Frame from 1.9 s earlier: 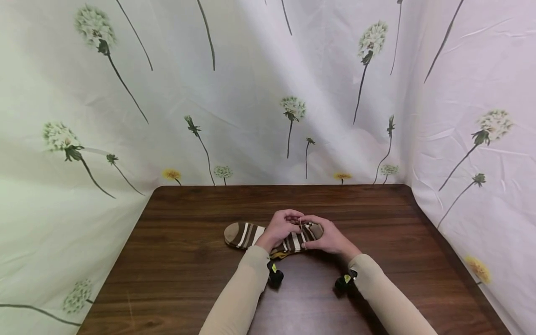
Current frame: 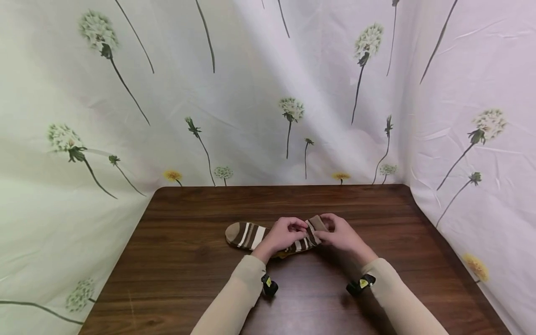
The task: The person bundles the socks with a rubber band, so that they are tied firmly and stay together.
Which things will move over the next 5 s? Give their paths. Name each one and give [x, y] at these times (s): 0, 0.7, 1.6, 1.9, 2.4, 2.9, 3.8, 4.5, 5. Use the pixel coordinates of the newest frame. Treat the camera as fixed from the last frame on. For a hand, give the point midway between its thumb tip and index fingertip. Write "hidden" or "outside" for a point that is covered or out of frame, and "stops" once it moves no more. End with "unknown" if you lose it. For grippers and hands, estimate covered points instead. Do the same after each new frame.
stack of striped socks: [280, 239] [281, 240] [272, 241] stops
left hand: [297, 231] [293, 229] [260, 224] [259, 232] stops
right hand: [306, 225] [307, 215] [280, 216] [270, 219] [265, 223] [272, 224] [282, 239] [283, 245] [288, 226]

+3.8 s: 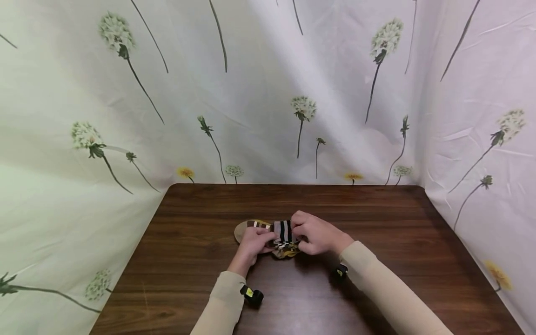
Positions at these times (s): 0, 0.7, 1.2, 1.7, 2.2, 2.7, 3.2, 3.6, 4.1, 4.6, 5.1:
thin rubber band: hidden hidden [306, 227] [308, 220] [309, 222] [299, 229] [294, 231] [292, 234] [294, 232] [300, 230] [305, 229]
left hand: [267, 235] [267, 234] [267, 234] [267, 235] [267, 235] [267, 236] [267, 236] [268, 236] [277, 232] [283, 225] [291, 224]
right hand: [291, 239] [292, 245] [297, 226] [289, 220] [290, 220] [282, 228] [276, 234] [274, 236] [277, 234] [283, 231] [287, 230]

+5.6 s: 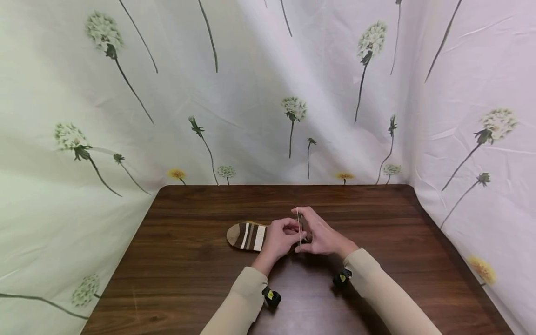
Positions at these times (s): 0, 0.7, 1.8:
thin rubber band: [299, 229] [306, 222] [312, 232]
left hand: [293, 230] [269, 231] [238, 233]
right hand: [283, 230] [291, 224] [304, 228]

